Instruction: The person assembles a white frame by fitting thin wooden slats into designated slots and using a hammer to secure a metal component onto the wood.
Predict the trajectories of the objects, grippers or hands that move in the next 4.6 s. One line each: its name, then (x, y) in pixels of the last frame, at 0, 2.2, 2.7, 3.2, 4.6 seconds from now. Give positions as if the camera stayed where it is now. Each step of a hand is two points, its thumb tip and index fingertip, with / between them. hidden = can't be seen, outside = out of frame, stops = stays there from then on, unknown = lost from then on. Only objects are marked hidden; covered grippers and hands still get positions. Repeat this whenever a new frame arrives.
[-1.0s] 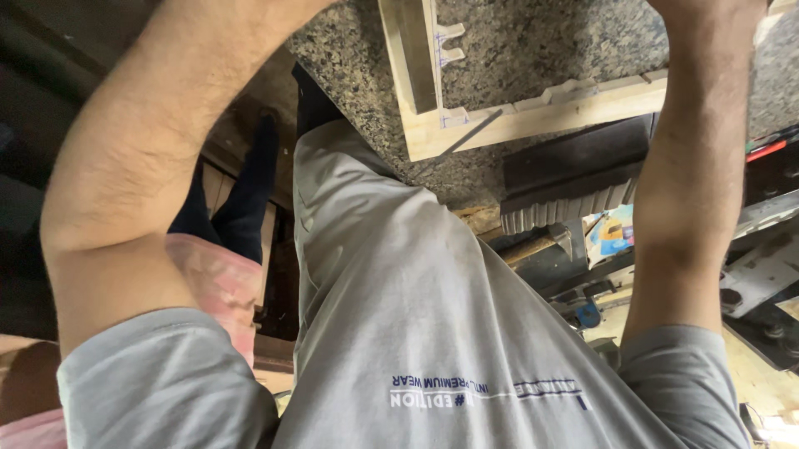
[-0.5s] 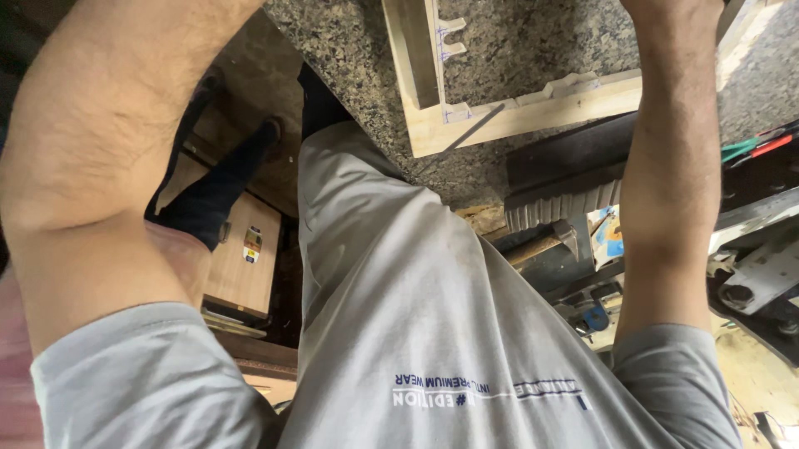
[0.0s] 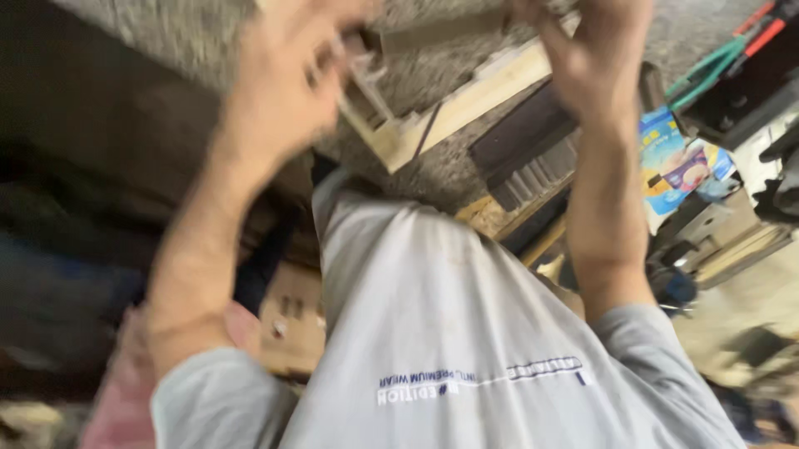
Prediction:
short dark metal strip: (443, 31) outside outside outside (538, 200)
hammer with wooden handle: (543, 243) (543, 243) (543, 243) (543, 243) (435, 242)
left hand: (346, 61)/(342, 34) outside outside outside (568, 158)/(558, 149)

